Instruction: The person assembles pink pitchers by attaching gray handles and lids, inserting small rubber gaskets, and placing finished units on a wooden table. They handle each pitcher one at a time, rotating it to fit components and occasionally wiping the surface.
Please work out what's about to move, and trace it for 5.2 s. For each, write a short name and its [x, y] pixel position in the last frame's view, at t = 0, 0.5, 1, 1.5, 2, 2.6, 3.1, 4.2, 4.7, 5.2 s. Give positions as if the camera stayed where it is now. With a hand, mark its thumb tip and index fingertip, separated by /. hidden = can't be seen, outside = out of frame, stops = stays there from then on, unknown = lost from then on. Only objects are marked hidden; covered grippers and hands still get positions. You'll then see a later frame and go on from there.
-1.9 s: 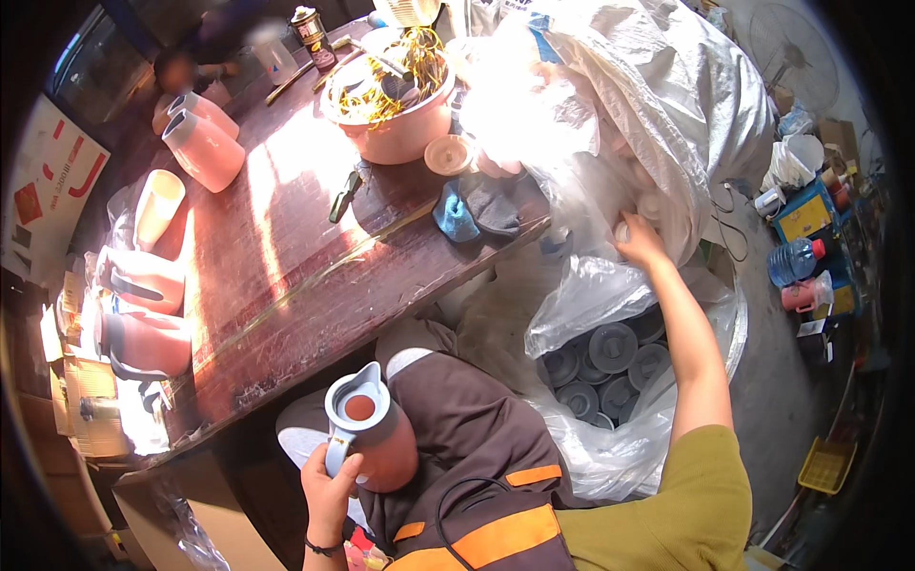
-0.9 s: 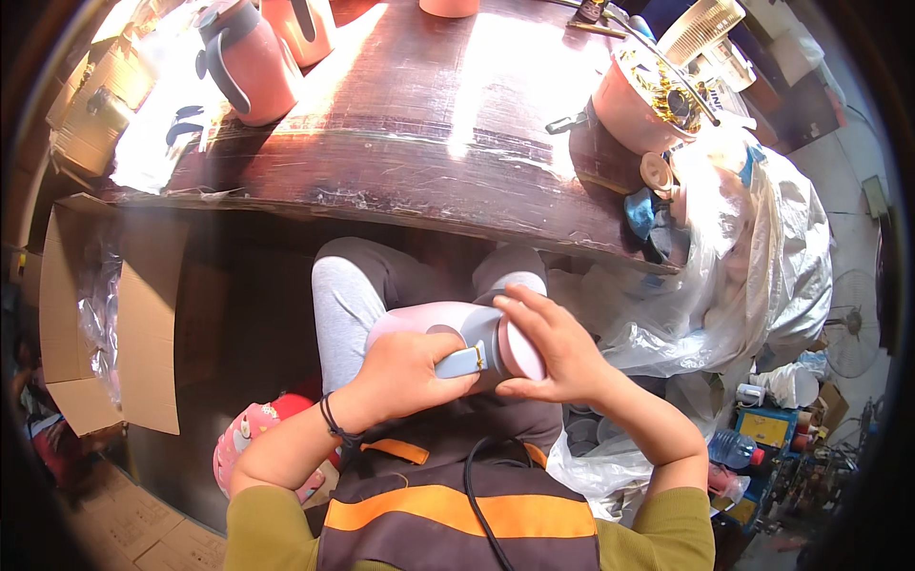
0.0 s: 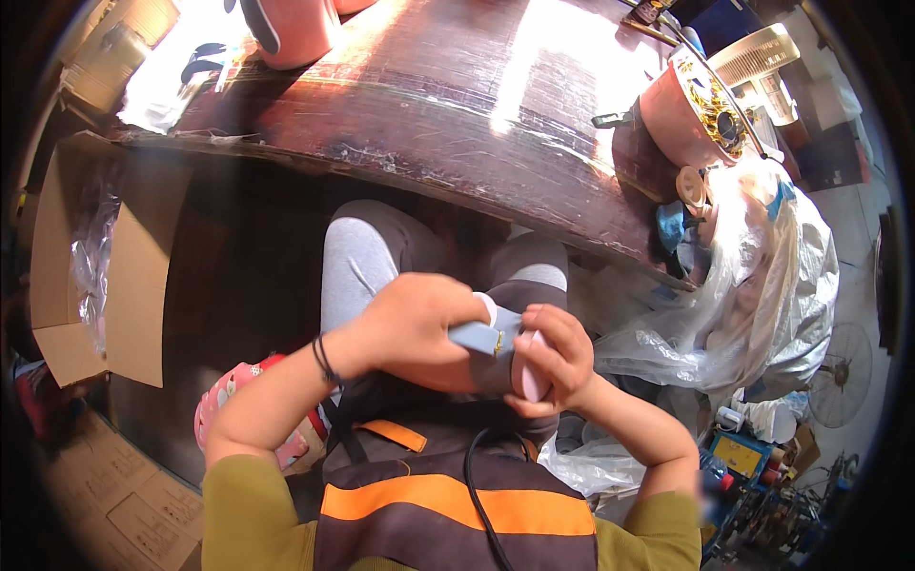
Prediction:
pink pitcher with gray handle: [460, 357] [443, 320] [449, 340] [397, 395] [428, 402] [225, 91] [234, 28] stops
pink lid with gray lever: [532, 367] [549, 302] [547, 317] [517, 478] [528, 367] [169, 27] outside outside stops
pink pitcher with gray handle: outside outside outside outside outside outside outside outside [550, 139] [489, 356]
left hand: [478, 344]/[481, 323] [501, 358]/[498, 331] [487, 328]/[465, 301] [435, 367]/[441, 348] [474, 383]/[463, 348] [228, 95]/[228, 103] [249, 64]/[226, 62] [316, 120]/[305, 100] [353, 112]/[344, 83] [491, 334]/[492, 300]
right hand: [510, 391]/[516, 346] [526, 311]/[541, 268] [510, 345]/[509, 300] [488, 465]/[460, 431] [524, 342]/[510, 290] [517, 321]/[515, 295] [512, 287]/[513, 264] outside [676, 146]/[659, 138] [583, 377]/[599, 366]

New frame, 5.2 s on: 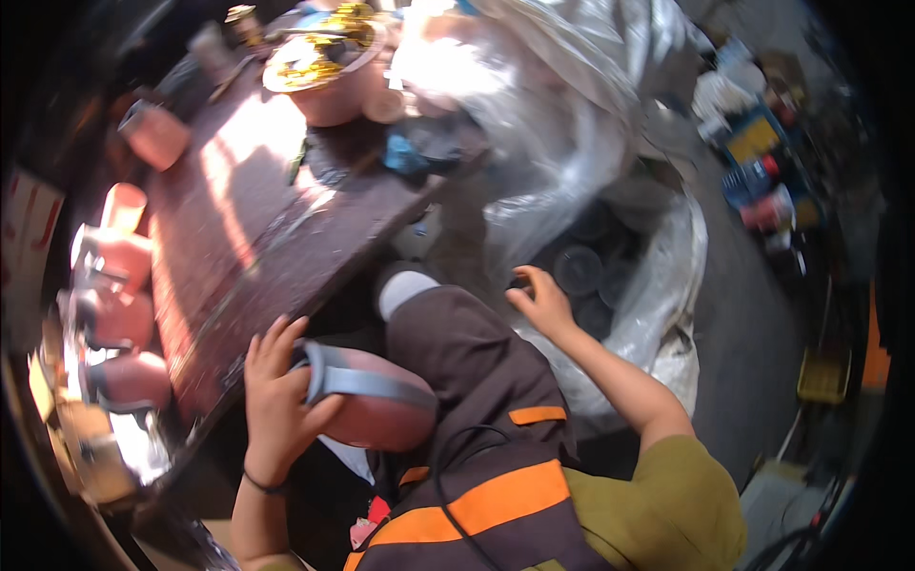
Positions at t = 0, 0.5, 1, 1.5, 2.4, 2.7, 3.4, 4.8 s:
pink pitcher with gray handle: [369, 400] [373, 366] [354, 345] [375, 337] [319, 396] [323, 381] [338, 398] [344, 399]
gray threaded base cap: hidden [582, 280] [586, 263] [427, 266] [385, 337] [438, 299] hidden hidden
left hand: [335, 396]/[315, 380] [328, 379]/[311, 379] [261, 368]/[285, 362] [305, 379]/[324, 361] [272, 412]/[288, 399] [259, 447]/[267, 398] [282, 438]/[274, 415] [380, 391]/[365, 377]
right hand: [515, 305]/[521, 281] [578, 300]/[577, 279] [590, 288]/[585, 270] [463, 304]/[451, 274] [403, 359]/[372, 317] [404, 310]/[388, 302] [514, 153]/[509, 147] [403, 366]/[366, 310]

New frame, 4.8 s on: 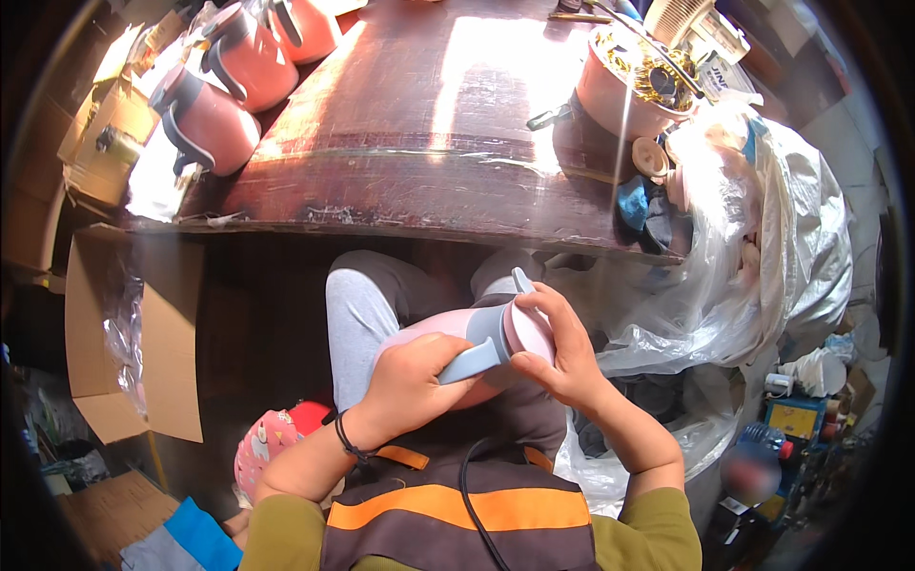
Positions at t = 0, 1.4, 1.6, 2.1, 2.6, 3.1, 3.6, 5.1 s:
pink pitcher with gray handle: [446, 357] [432, 386] [457, 361] [443, 283] [438, 281] [437, 296] [431, 292] [431, 345]
pink lid with gray lever: [529, 330] [490, 337] [500, 309] [442, 228] [431, 217] [446, 221] [443, 220] [425, 262]
round black tag with gold tie: [662, 81] [662, 81] [662, 81] [665, 86] [677, 71] [458, 293] [480, 299] [393, 260]
left hand: [474, 372]/[472, 349] [432, 377]/[422, 361] [442, 364]/[434, 351] [422, 323]/[419, 320] [397, 296]/[421, 303] [435, 298]/[446, 292] [400, 279]/[417, 283] [389, 259]/[382, 225]
right hand: [514, 370]/[525, 297] [481, 411]/[460, 359] [514, 309]/[508, 267] [665, 85]/[680, 79] [683, 80]/[678, 78] [471, 303]/[477, 303] [485, 294]/[484, 300] [477, 309]/[481, 288]

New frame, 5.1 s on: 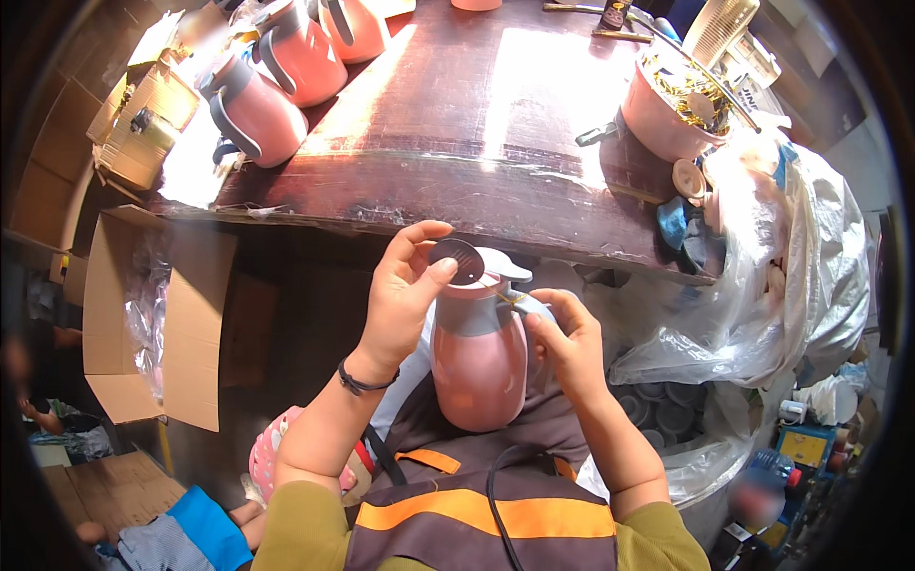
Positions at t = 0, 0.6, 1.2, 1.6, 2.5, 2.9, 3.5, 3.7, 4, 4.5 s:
pink pitcher with gray handle: [479, 350] [487, 370] [435, 162] [343, 93] [324, 85] stops
pink lid with gray lever: [483, 267] [498, 283] [420, 86] [307, 30] [292, 27] stops
round black tag with gold tie: [455, 263] [480, 303] hidden hidden hidden hidden hidden hidden hidden hidden
pink pitcher with gray handle: outside outside outside outside outside outside outside outside outside [522, 111]
left hand: [451, 262]/[445, 227] [478, 315]/[473, 274] [471, 244]/[473, 216] [321, 129]/[315, 127] [353, 155]/[351, 156] [353, 173]/[353, 167] [358, 180]/[360, 171] [355, 185]/[357, 176] [353, 190]/[355, 181] [354, 173]/[375, 177]
right hand: [529, 317]/[531, 296] [530, 338]/[532, 313] [465, 235]/[489, 180] [519, 310]/[521, 297] [512, 314]/[515, 296] [522, 231]/[523, 207] [435, 52]/[445, 43] [402, 12]/[423, 1] [411, 5]/[415, 7] [600, 150]/[604, 133]

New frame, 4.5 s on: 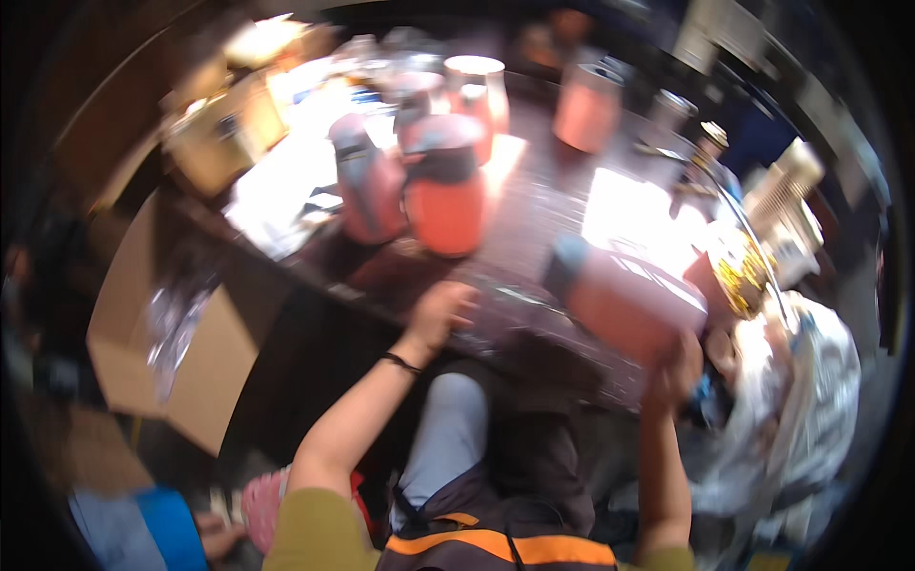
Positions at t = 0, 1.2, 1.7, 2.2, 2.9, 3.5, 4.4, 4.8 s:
pink pitcher with gray handle: [629, 300] [528, 534] [512, 522] [531, 487] [533, 476] [527, 480] [523, 441] [532, 448]
gray threaded base cap: hidden hidden hidden [637, 439] [615, 447] [625, 446] [611, 461] [607, 470]
left hand: [468, 295]/[481, 302] [555, 485]/[526, 472] [529, 468]/[499, 456] [448, 444]/[474, 443] [448, 441]/[473, 437] [458, 473]/[466, 466] [432, 436]/[428, 421] [442, 442]/[443, 431]
right hand: [673, 346]/[680, 332] [630, 497]/[629, 487] [658, 478]/[651, 469] [633, 462]/[639, 451] [620, 468]/[611, 445] [630, 455]/[614, 427] [614, 456]/[614, 434] [610, 454]/[607, 435]

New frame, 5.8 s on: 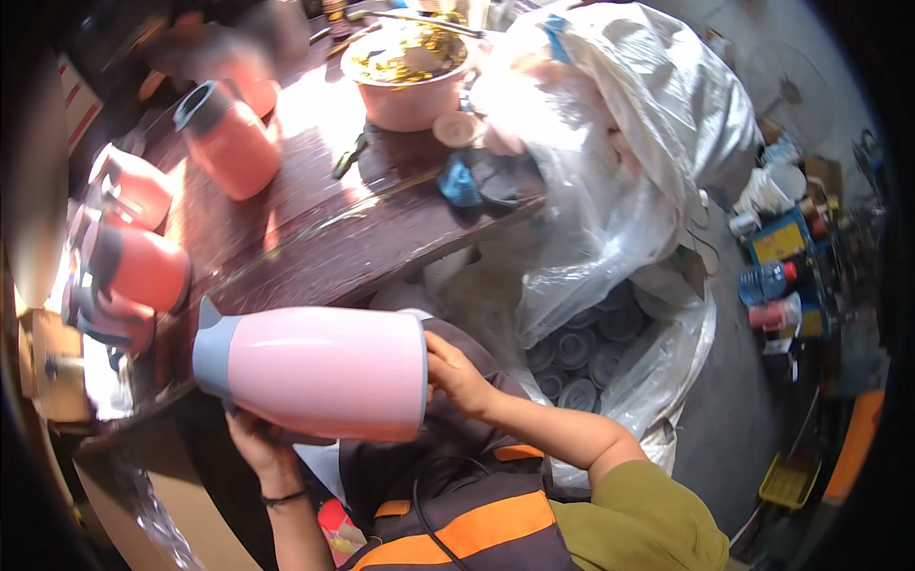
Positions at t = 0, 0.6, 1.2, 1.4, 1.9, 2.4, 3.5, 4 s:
pink pitcher with gray handle: [315, 371] [360, 391] [370, 375] [348, 397] [360, 438] [361, 419] [355, 423] [320, 359]
pink lid with gray lever: hidden hidden [496, 237] [375, 345] [403, 415] [433, 359] [370, 366] [300, 323]
left hand: [250, 404]/[246, 394] [300, 417]/[303, 387] [359, 405]/[347, 391] [372, 421]/[361, 409] [365, 442]/[360, 420] [427, 440]/[409, 417] [365, 419]/[356, 408] [334, 407]/[340, 393]
right hand: [415, 354]/[404, 342] [638, 174]/[637, 158] [518, 262]/[514, 212] [414, 389]/[385, 333] [421, 449]/[383, 441] [407, 354]/[397, 326] [379, 382]/[356, 341] [431, 48]/[432, 40]

